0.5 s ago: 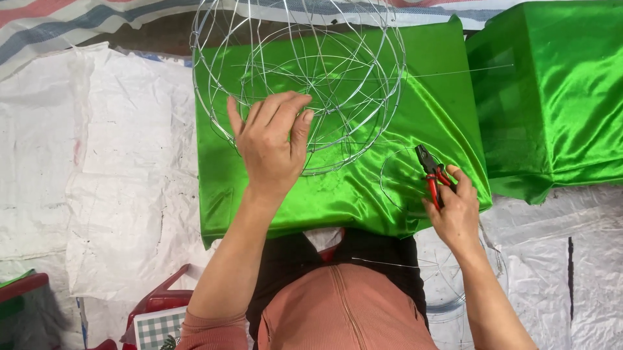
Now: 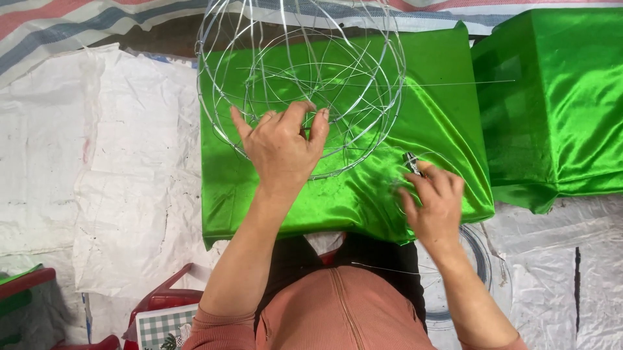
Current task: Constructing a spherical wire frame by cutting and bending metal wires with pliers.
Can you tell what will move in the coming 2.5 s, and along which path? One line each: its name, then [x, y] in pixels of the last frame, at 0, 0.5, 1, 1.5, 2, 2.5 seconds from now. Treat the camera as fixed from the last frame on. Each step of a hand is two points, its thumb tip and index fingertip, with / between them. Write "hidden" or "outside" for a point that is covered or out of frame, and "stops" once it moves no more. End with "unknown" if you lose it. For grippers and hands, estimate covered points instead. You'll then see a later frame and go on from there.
left hand: [322, 112]/[310, 113] [303, 121]/[304, 105] [313, 131]/[313, 116] [303, 124]/[306, 104] [303, 131]/[296, 111] [316, 176]/[297, 147]
right hand: [401, 187]/[407, 174] [336, 127]/[330, 119] [315, 118]/[329, 120] [310, 118]/[318, 121] stops

